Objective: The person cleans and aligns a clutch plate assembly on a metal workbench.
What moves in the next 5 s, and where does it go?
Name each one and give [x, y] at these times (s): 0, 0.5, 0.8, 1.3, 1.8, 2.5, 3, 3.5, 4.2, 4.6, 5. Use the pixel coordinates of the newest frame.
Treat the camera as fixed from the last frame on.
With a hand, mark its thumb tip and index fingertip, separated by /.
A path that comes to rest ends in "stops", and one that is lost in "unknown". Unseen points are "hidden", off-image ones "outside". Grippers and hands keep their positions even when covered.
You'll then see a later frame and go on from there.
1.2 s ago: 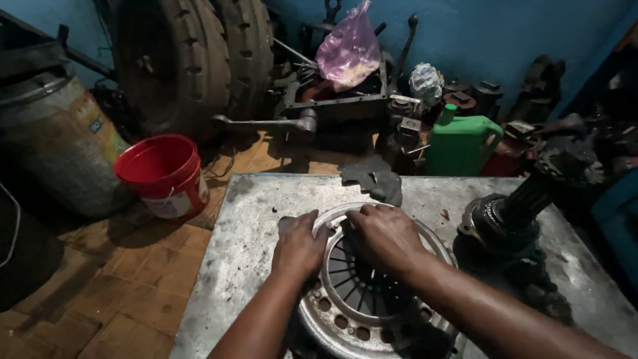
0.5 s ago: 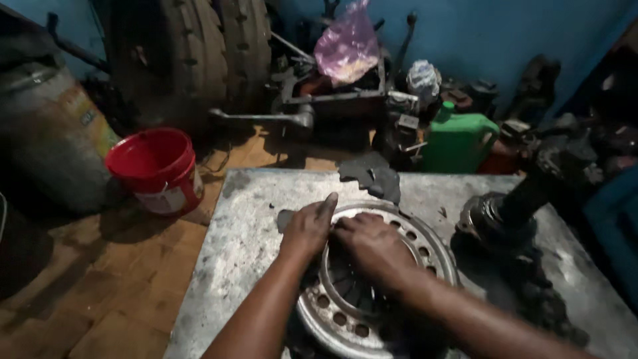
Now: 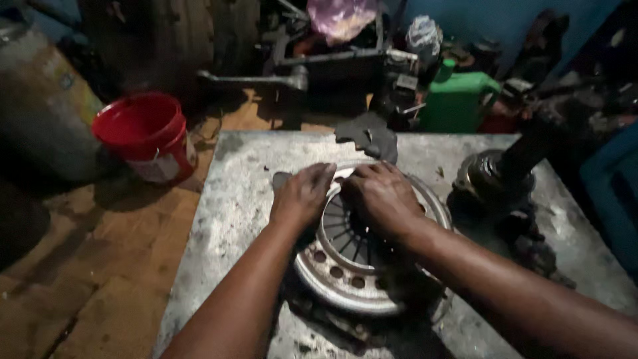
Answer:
small dark scrubbing pad: [348, 195] [328, 199] [337, 197] [344, 196] [351, 195] [350, 190] [334, 194] [338, 195] [347, 193] [346, 190] [346, 187]
left hand: [332, 170]/[324, 171] [331, 167]/[323, 173] [333, 173]/[320, 167] [333, 171]/[321, 168] [332, 171]/[321, 169] [322, 162]/[313, 171] [324, 161]/[315, 169] [320, 161]/[314, 169] [320, 161]/[313, 170] stops

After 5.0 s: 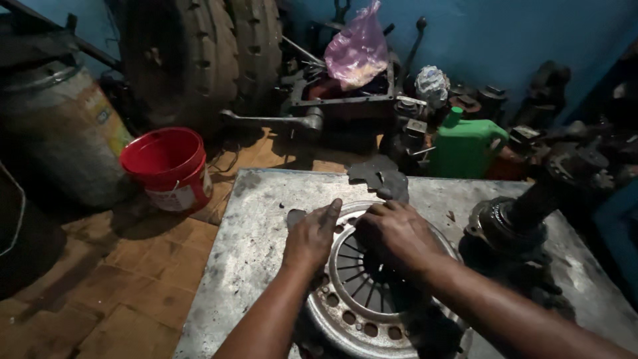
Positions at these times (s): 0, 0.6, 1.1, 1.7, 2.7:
small dark scrubbing pad: [364, 229] [356, 221] [352, 214] [359, 217] [362, 220]
left hand: [338, 204]/[329, 212] [342, 204]/[335, 208] [337, 200]/[327, 208] [301, 185]/[326, 201] [320, 187]/[320, 197]
right hand: [378, 236]/[360, 221] [340, 251]/[339, 210] [338, 254]/[345, 214] [341, 254]/[353, 206] [338, 239]/[350, 208]

